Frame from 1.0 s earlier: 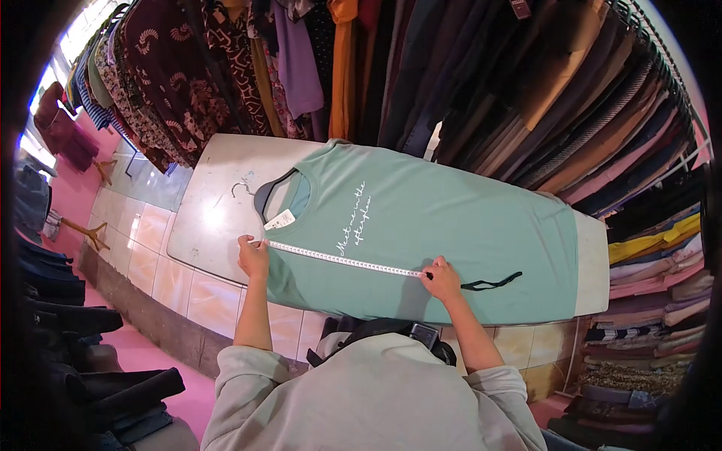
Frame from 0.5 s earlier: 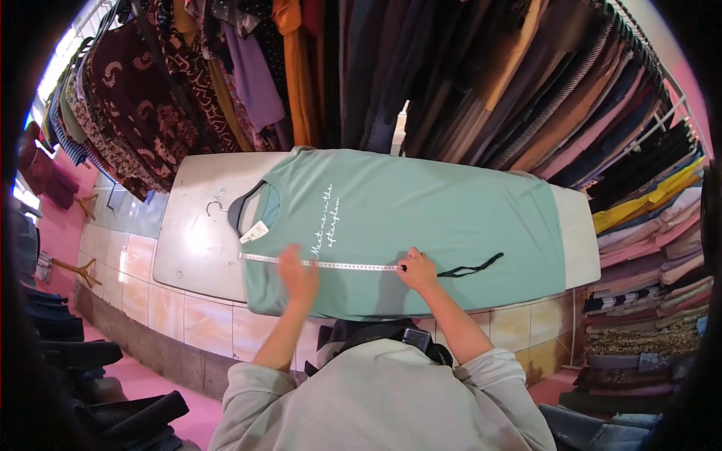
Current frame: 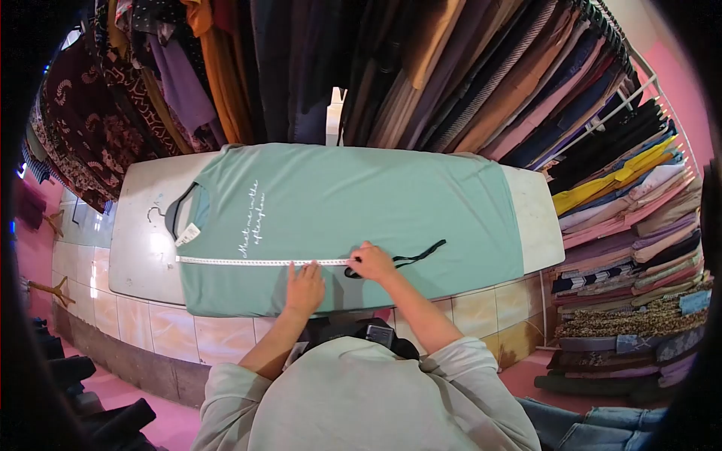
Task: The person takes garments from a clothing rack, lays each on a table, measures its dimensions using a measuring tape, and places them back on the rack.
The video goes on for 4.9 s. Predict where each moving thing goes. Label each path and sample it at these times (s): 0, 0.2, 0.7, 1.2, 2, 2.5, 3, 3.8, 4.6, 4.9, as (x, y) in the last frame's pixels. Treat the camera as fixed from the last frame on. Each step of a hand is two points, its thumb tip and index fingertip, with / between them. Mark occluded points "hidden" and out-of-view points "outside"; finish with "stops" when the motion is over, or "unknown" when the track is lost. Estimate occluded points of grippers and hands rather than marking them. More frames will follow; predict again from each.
retractable measuring tape with black strap: (354, 262) (436, 257) (464, 257) (460, 259) (526, 255) (526, 255) (523, 255) (523, 247) (512, 262) (514, 262)
left hand: (322, 281)/(317, 265) (321, 272)/(317, 266) (320, 268)/(316, 265) (425, 262)/(423, 249) (457, 266)/(454, 260) (462, 264)/(458, 260) (459, 263)/(455, 259) (455, 272)/(454, 261) stops
right hand: (352, 262)/(357, 261) (429, 259)/(432, 258) (461, 257)/(462, 257) (461, 258)/(461, 256) (522, 255)/(522, 256) (524, 255)/(524, 255) (523, 256)/(523, 255) (520, 253)/(523, 243) (510, 267)/(512, 258) (515, 264)/(514, 257)

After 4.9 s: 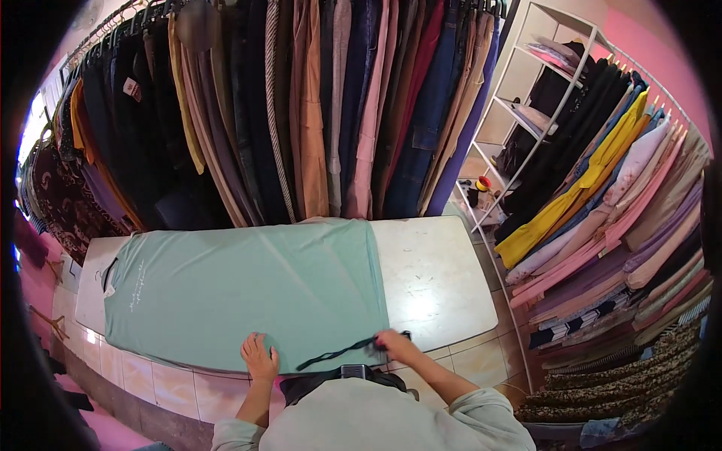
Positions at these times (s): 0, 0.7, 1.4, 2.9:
mint green T-shirt dress on hanger: (231, 295) (231, 295) (231, 295) (146, 354)
retractable measuring tape with black strap: (381, 343) (416, 303) stops
left hand: (272, 351)/(262, 336) (272, 350)/(261, 335) (188, 331)/(185, 316) (72, 306)/(70, 298)
right hand: (385, 345)/(378, 336) (408, 310)/(420, 293) (293, 339)/(307, 320) (94, 353)/(83, 357)

